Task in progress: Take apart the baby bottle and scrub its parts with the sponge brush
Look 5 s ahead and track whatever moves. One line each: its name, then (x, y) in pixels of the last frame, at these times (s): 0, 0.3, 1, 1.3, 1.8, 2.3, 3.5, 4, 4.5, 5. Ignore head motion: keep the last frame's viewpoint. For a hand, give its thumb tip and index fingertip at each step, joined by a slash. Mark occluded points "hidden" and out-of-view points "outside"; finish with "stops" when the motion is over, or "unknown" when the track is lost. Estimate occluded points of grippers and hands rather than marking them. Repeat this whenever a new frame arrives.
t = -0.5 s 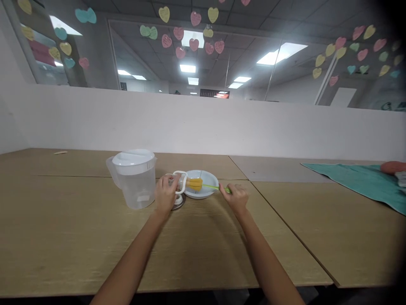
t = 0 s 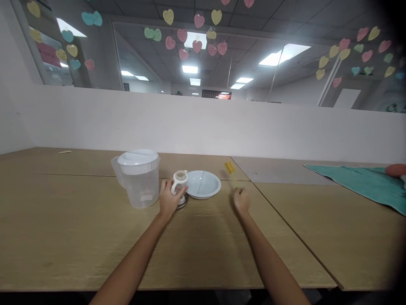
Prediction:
clear baby bottle with white handles: (179, 184) (198, 203) (196, 207) (193, 210) stops
yellow sponge brush with green handle: (233, 179) (223, 194) (221, 199) stops
thin wire straw brush: (201, 182) (201, 182) (201, 182) (196, 178) (196, 178) (192, 180) (203, 159) (184, 156) (181, 165) (177, 167)
clear bottle nipple with straw: hidden (175, 186) (175, 186) (175, 186) (175, 186) (175, 186) (187, 191) stops
left hand: (186, 187)/(177, 179) (204, 212)/(200, 196) (201, 218)/(197, 203) (178, 192)/(180, 188) (170, 193)/(172, 192) (171, 196)/(170, 200) (192, 191)/(196, 188) (191, 193)/(191, 196) stops
right hand: (238, 188)/(237, 191) (225, 197)/(225, 200) (203, 176)/(203, 178) (196, 186)/(198, 189) (195, 194)/(195, 194) (197, 199)/(196, 199) (207, 172)/(206, 160) (194, 176)/(190, 183) (189, 183)/(185, 187) (188, 183)/(186, 187)

